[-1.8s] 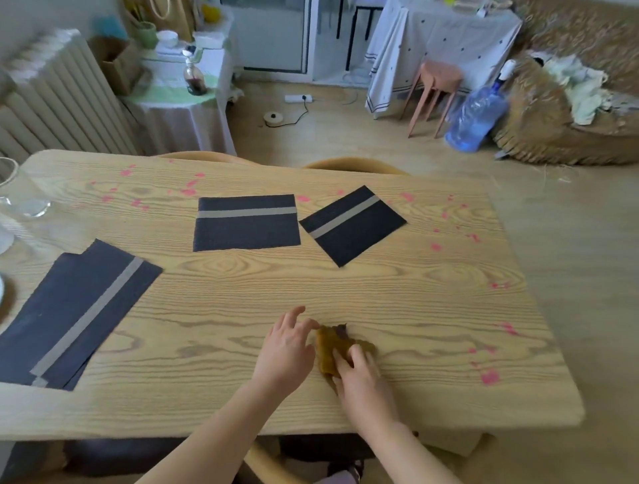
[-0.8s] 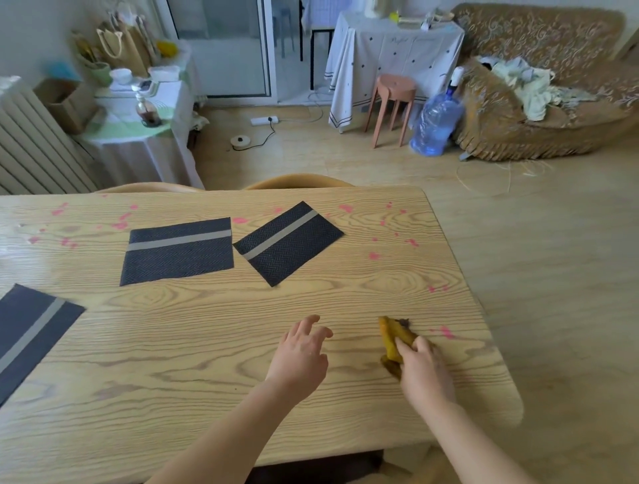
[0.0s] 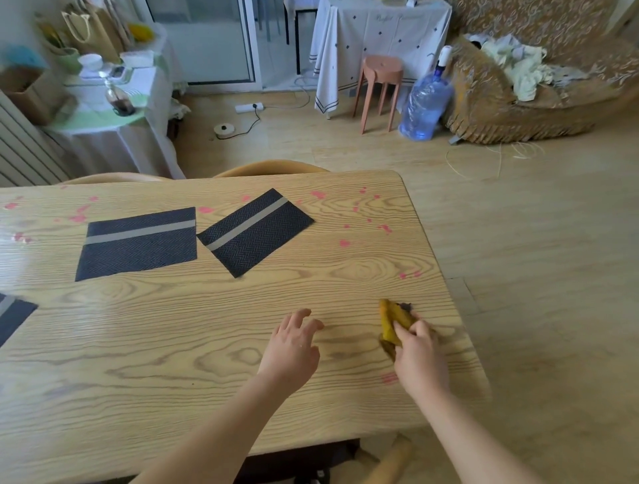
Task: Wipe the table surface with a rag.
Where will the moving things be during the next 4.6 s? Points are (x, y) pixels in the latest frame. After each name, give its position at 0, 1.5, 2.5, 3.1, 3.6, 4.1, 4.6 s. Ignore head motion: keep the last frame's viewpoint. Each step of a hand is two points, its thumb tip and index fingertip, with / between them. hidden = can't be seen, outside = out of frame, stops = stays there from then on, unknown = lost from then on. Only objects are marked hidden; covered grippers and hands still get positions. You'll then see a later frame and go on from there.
yellow and brown rag: (395, 324) (397, 322) (401, 263) (387, 253) (400, 308) (386, 267) (361, 263)
left hand: (315, 341)/(323, 317) (362, 357)/(358, 326) (383, 305)/(372, 283) (376, 313)/(364, 291) (402, 330)/(385, 305) (388, 308)/(366, 288) (366, 273)/(345, 265)
right hand: (397, 343)/(395, 317) (419, 332)/(394, 313) (419, 274)/(398, 257) (409, 259)/(385, 246) (421, 310)/(392, 304) (405, 266)/(378, 259) (375, 254)/(352, 258)

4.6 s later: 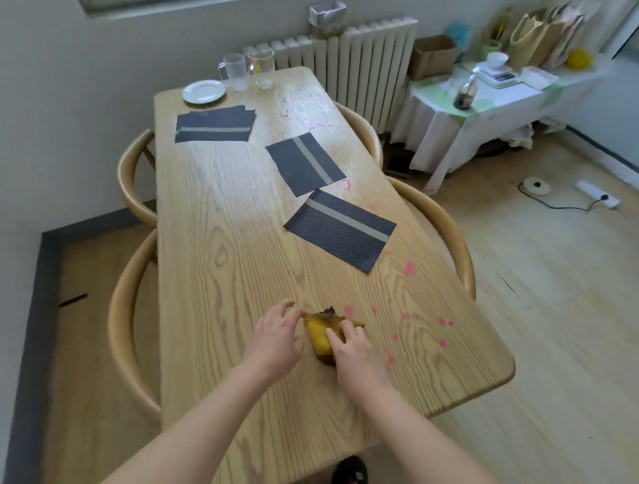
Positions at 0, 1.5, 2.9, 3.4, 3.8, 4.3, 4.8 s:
yellow and brown rag: (326, 333) (390, 319) (355, 341) (354, 335) (441, 285) (447, 252) (414, 226)
left hand: (300, 332)/(306, 307) (338, 321)/(345, 299) (316, 332)/(327, 309) (329, 319)/(338, 296) (407, 278)/(405, 257) (407, 267)/(393, 250) (360, 246)/(329, 257)
right hand: (345, 350)/(330, 321) (409, 343)/(392, 308) (380, 363)/(357, 329) (377, 352)/(352, 329) (462, 290)/(433, 274) (459, 250)/(438, 240) (425, 226)/(404, 219)

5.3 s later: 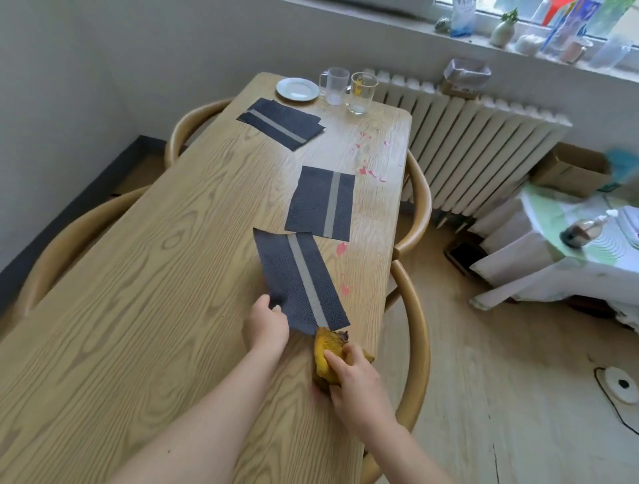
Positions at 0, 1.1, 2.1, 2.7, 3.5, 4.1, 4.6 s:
yellow and brown rag: (332, 354) (341, 279) (250, 310) (272, 336) (303, 367) (329, 337) (383, 267)
black placemat with grey stripe: (300, 280) (240, 285) (184, 283) (196, 290) (198, 299) stops
left hand: (272, 304)/(267, 298) (194, 311)/(198, 314) (157, 323)/(172, 329) (178, 321)/(174, 322) (264, 334)/(263, 305) (304, 330)/(298, 307) (358, 288)/(346, 268)
right hand: (336, 380)/(324, 349) (353, 296)/(340, 271) (269, 316)/(241, 300) (290, 356)/(262, 328) (324, 386)/(298, 357) (343, 348)/(321, 333) (398, 269)/(380, 268)

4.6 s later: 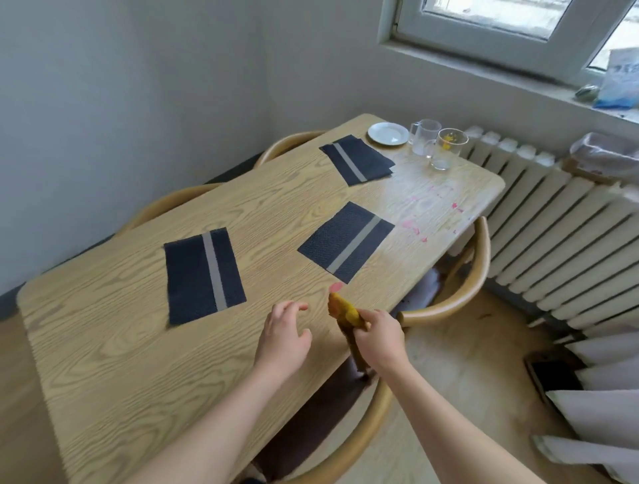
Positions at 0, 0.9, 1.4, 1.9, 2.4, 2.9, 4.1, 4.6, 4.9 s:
yellow and brown rag: (346, 317) (379, 240) (389, 227) (386, 229) (373, 196) (319, 252) (289, 262) (348, 236) (317, 278)
black placemat with grey stripe: (346, 242) (346, 242) (347, 242) (348, 246) (309, 216) (267, 250) (229, 268) stops
left hand: (306, 324)/(306, 300) (337, 253)/(323, 239) (347, 240)/(322, 224) (345, 243)/(322, 230) (305, 208)/(295, 207) (258, 245)/(255, 246) (222, 270)/(182, 261) (288, 277)/(281, 256) (298, 272)/(292, 254)
right hand: (360, 327)/(345, 317) (389, 243)/(379, 236) (400, 229)/(394, 230) (396, 232)/(391, 232) (381, 197)/(376, 197) (330, 260)/(308, 252) (305, 269)/(286, 259) (356, 244)/(344, 234) (327, 291)/(318, 277)

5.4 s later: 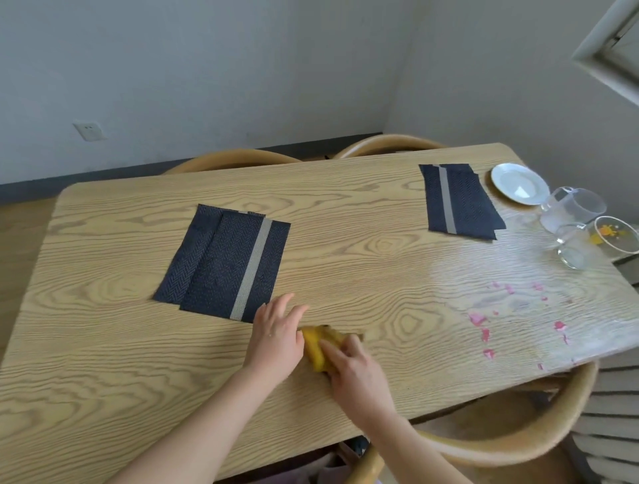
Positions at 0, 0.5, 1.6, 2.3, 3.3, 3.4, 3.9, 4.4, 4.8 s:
yellow and brown rag: (323, 346) (415, 322) (455, 333) (471, 307) (506, 270) (530, 258) (512, 272) (511, 291) (599, 309)
left hand: (300, 324)/(307, 296) (316, 323)/(324, 297) (436, 313)/(444, 293) (458, 294)/(461, 275) (460, 272)/(461, 255) (465, 271)/(465, 254) (479, 273)/(480, 257) (494, 278)/(495, 264) (498, 289)/(500, 276)
right hand: (330, 366)/(321, 339) (423, 339)/(414, 312) (466, 351)/(453, 322) (486, 324)/(471, 297) (524, 281)/(511, 270) (549, 272)/(540, 263) (531, 290)/(513, 267) (530, 309)/(512, 282) (616, 329)/(601, 301)

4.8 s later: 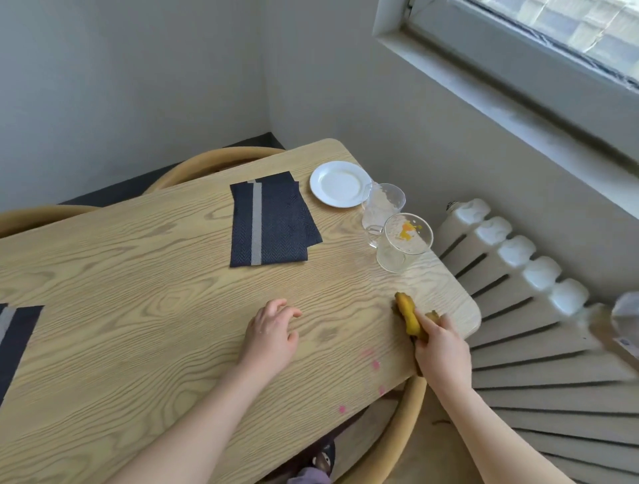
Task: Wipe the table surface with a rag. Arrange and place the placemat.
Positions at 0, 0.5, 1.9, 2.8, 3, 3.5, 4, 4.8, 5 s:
yellow and brown rag: (411, 317) (383, 357) (233, 419) (140, 457) outside outside (268, 406) (445, 276) (451, 318)
left hand: (293, 327)/(300, 309) (275, 365)/(286, 341) (64, 483)/(81, 452) outside outside/(21, 481) (108, 459)/(115, 458) (237, 367)/(236, 362) (421, 292)/(435, 288) (429, 337)/(437, 322)
right hand: (425, 339)/(414, 307) (393, 379)/(389, 342) (237, 443)/(241, 421) (152, 483)/(140, 449) outside (111, 474)/(119, 480) (275, 386)/(294, 384) (484, 282)/(468, 267) (490, 301)/(466, 286)

